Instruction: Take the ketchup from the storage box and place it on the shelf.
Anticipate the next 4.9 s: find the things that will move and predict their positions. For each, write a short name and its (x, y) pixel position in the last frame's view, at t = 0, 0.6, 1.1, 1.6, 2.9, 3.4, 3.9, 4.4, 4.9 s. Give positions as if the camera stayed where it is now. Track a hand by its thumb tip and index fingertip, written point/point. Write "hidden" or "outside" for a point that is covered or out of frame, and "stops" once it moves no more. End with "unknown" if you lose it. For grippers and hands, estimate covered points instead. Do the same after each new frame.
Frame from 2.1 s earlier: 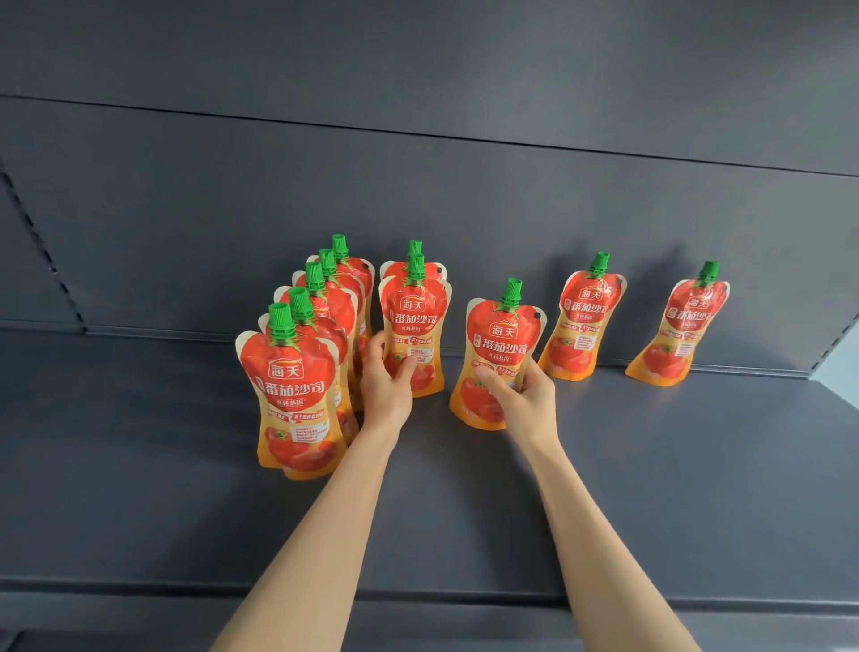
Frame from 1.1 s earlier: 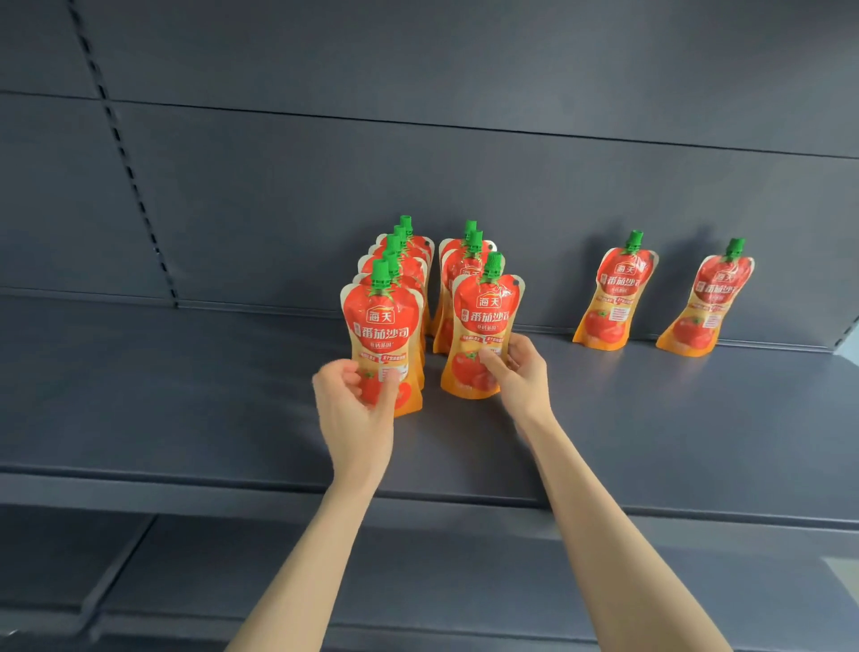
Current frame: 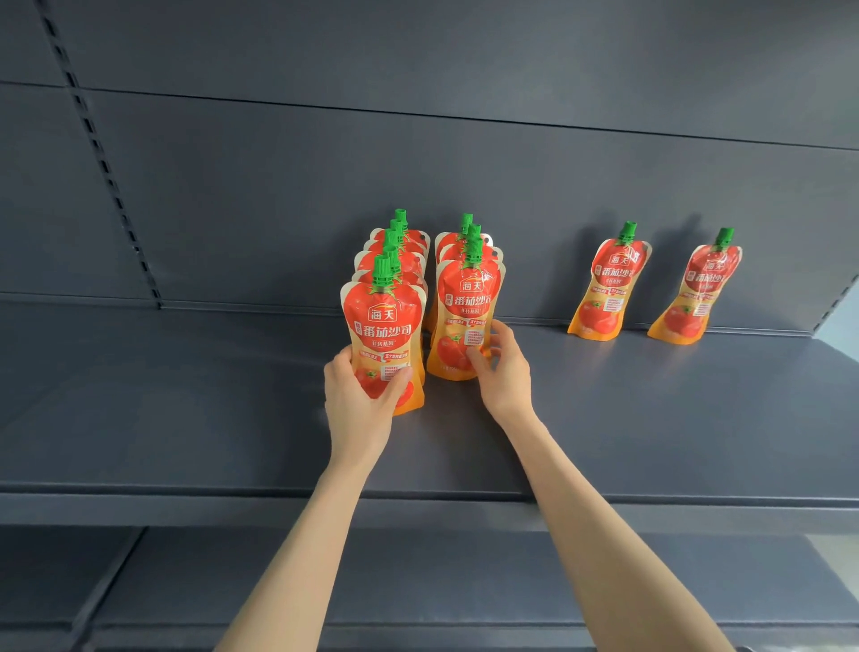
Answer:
red ketchup pouch with green cap: (466, 315) (469, 283) stops
red ketchup pouch with green cap: hidden hidden hidden hidden outside outside outside (711, 554) (527, 334)
red ketchup pouch with green cap: hidden hidden hidden hidden outside outside outside (703, 496) (579, 333)
left hand: (409, 363)/(360, 339) (602, 518)/(589, 479) outside outside outside outside outside (593, 486)/(570, 467) (490, 339)/(482, 329)
right hand: (467, 341)/(486, 319) (677, 504)/(668, 488) outside outside outside outside outside (682, 483)/(679, 461) (568, 332)/(579, 326)

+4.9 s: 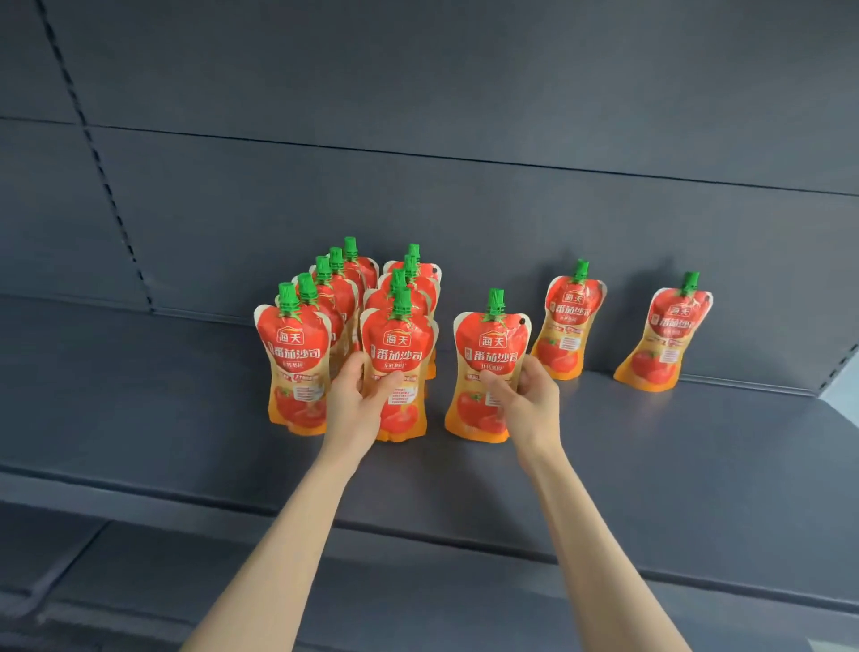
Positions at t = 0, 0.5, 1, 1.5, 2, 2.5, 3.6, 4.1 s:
red ketchup pouch with green cap: (397, 370) (384, 363) (381, 360) (348, 335) (348, 335) (348, 335) (348, 335) hidden
red ketchup pouch with green cap: (487, 372) (479, 366) (479, 366) (453, 391) (380, 387) (383, 381) stops
left hand: (400, 369)/(394, 359) (396, 388)/(377, 358) (392, 384)/(373, 352) (368, 419)/(355, 384) (310, 404)/(273, 367) (297, 401)/(289, 380) (269, 441)/(262, 412) outside
right hand: (482, 370)/(493, 364) (468, 376)/(482, 363) (470, 381)/(483, 365) (447, 407)/(457, 391) (373, 409)/(394, 390) (377, 410)/(400, 386) (384, 440)/(411, 420) outside

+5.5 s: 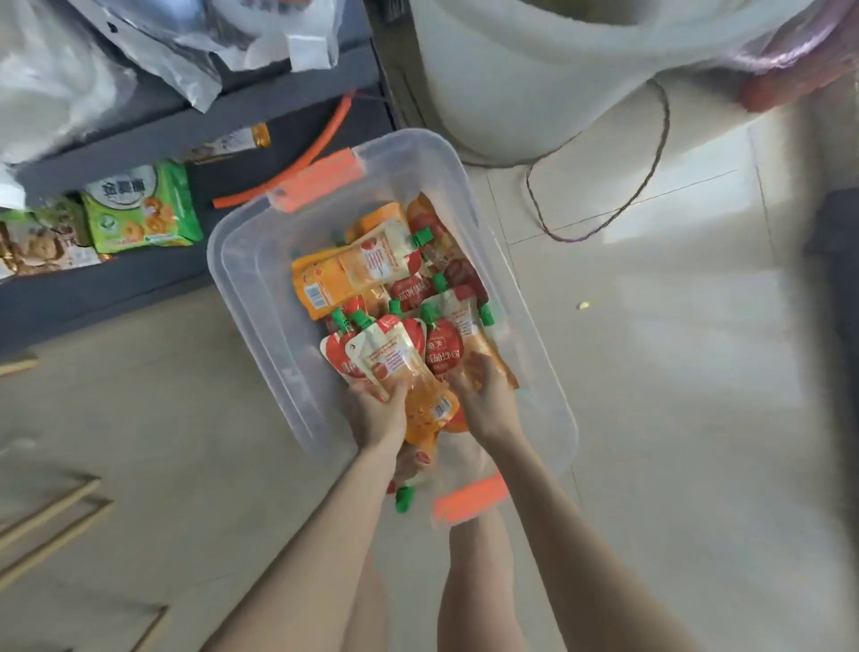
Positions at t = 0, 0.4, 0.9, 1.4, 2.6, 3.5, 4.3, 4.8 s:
red ketchup pouch with green cap: (401, 376) (406, 372) (391, 416) hidden hidden hidden hidden hidden
red ketchup pouch with green cap: (447, 360) (443, 359) (454, 390) outside hidden hidden hidden hidden
left hand: (403, 374)/(380, 383) (402, 364)/(382, 378) (385, 388)/(386, 387) outside unknown
right hand: (445, 366)/(458, 350) (437, 359)/(446, 365) (467, 364)/(461, 382) outside unknown

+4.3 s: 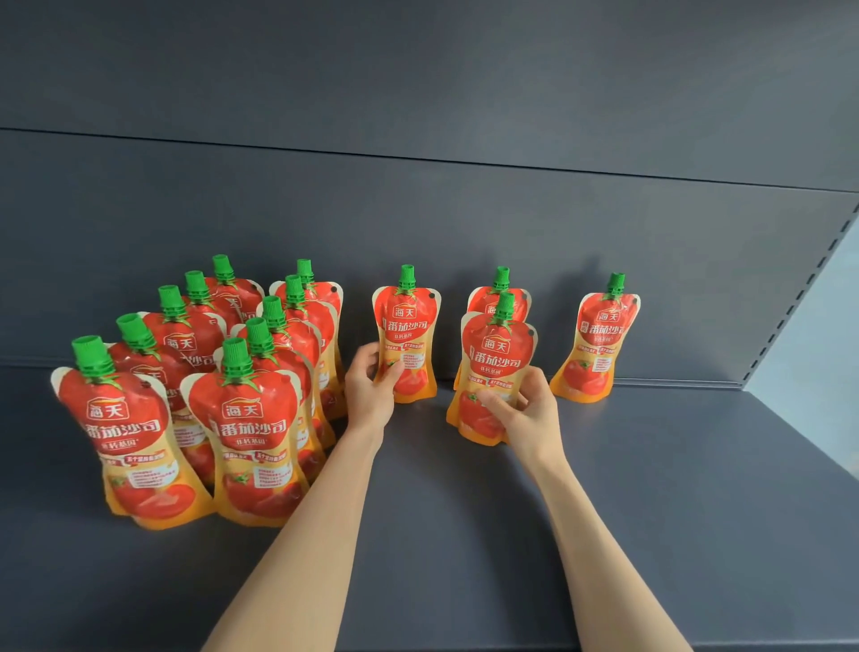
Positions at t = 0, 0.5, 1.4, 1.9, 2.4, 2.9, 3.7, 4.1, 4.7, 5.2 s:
red ketchup pouch with green cap: (405, 340) (403, 293) stops
red ketchup pouch with green cap: (491, 375) (461, 369) (408, 357) (407, 357) (406, 357) (406, 330) stops
red ketchup pouch with green cap: (497, 304) (497, 304) (480, 339) (479, 340) (477, 339) (478, 326) stops
left hand: (404, 357)/(389, 342) (388, 355)/(381, 342) (403, 368)/(396, 354) (403, 373)/(394, 358) (408, 388)/(383, 363) (442, 423)/(437, 394) outside outside outside outside
right hand: (478, 389)/(499, 373) (457, 384)/(467, 371) (474, 367)/(493, 351) (478, 366)/(489, 355) (484, 372)/(497, 354) (551, 409)/(549, 391) outside outside outside outside

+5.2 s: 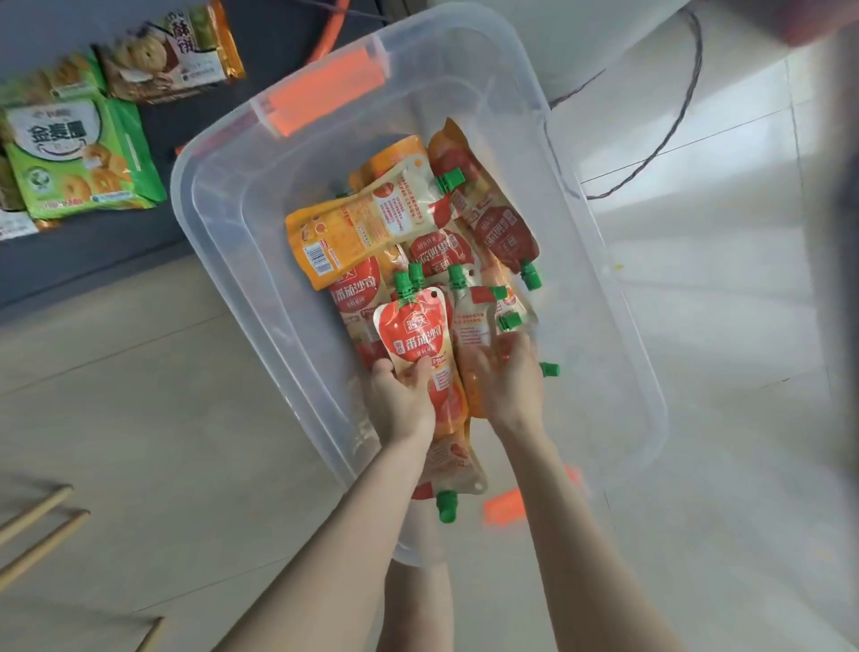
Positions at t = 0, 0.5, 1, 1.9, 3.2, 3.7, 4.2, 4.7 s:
red ketchup pouch with green cap: (423, 356) (428, 376) hidden hidden hidden hidden hidden hidden
red ketchup pouch with green cap: (474, 343) (491, 372) hidden hidden hidden hidden hidden hidden
left hand: (423, 352)/(405, 364) (428, 357)/(422, 350) unknown

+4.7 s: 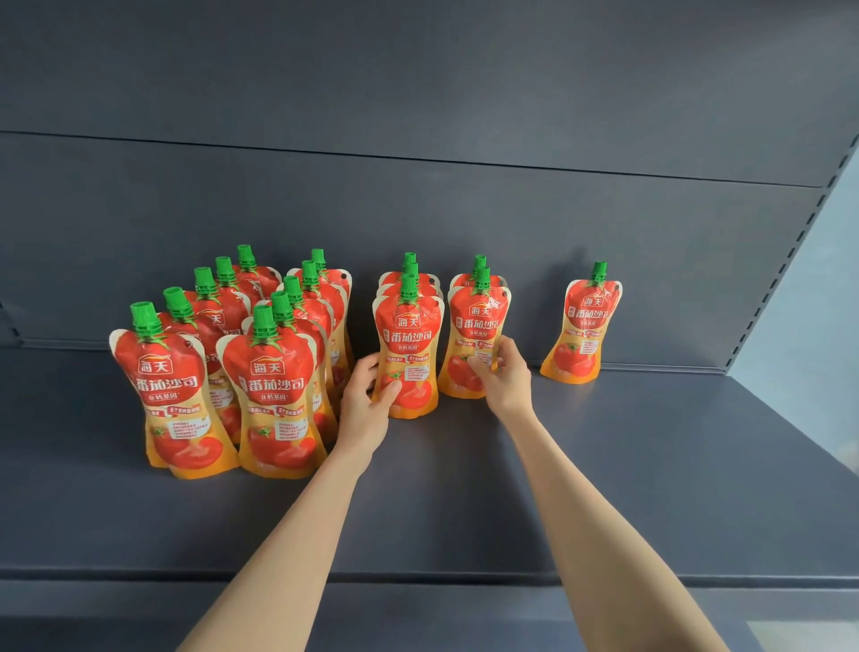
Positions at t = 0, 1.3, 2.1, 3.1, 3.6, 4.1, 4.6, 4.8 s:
red ketchup pouch with green cap: (407, 354) (435, 380) stops
red ketchup pouch with green cap: (474, 339) (498, 356) stops
left hand: (401, 376)/(386, 353) outside outside outside outside outside outside outside
right hand: (473, 354)/(485, 342) outside outside outside outside outside outside outside

